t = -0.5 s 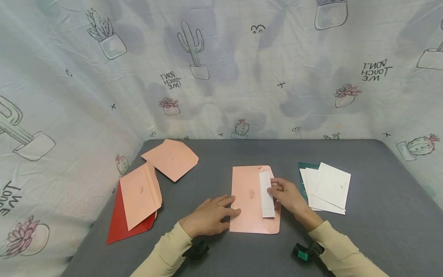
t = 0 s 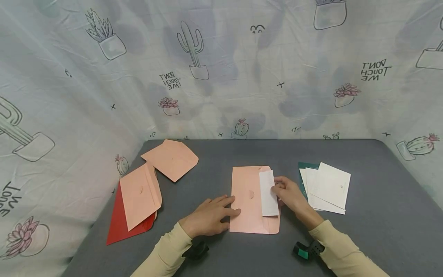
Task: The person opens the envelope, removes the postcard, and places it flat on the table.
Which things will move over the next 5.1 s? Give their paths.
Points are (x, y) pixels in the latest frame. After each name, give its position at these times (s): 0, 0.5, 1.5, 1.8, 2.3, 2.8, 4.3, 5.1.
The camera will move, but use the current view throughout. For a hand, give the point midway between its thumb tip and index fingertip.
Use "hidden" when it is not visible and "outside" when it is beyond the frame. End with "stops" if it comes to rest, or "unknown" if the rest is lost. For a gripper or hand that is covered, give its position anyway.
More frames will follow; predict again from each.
white postcard: (265, 194) (267, 192) (271, 190) (272, 191) (274, 190) (277, 189) (284, 179) (292, 173)
right hand: (271, 186) (275, 184) (279, 180) (279, 180) (281, 178) (283, 176) (294, 168) (304, 162)

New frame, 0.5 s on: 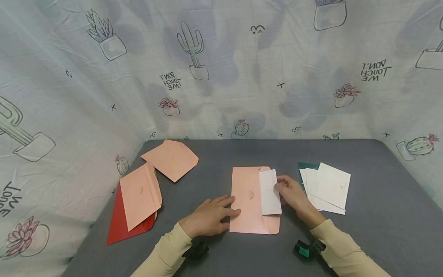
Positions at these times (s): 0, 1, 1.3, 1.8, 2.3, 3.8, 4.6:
white postcard: (267, 192) (271, 190) (272, 191) (274, 190) (277, 189) (284, 179) (292, 174)
right hand: (275, 184) (279, 180) (279, 180) (281, 178) (283, 176) (294, 168) (304, 163)

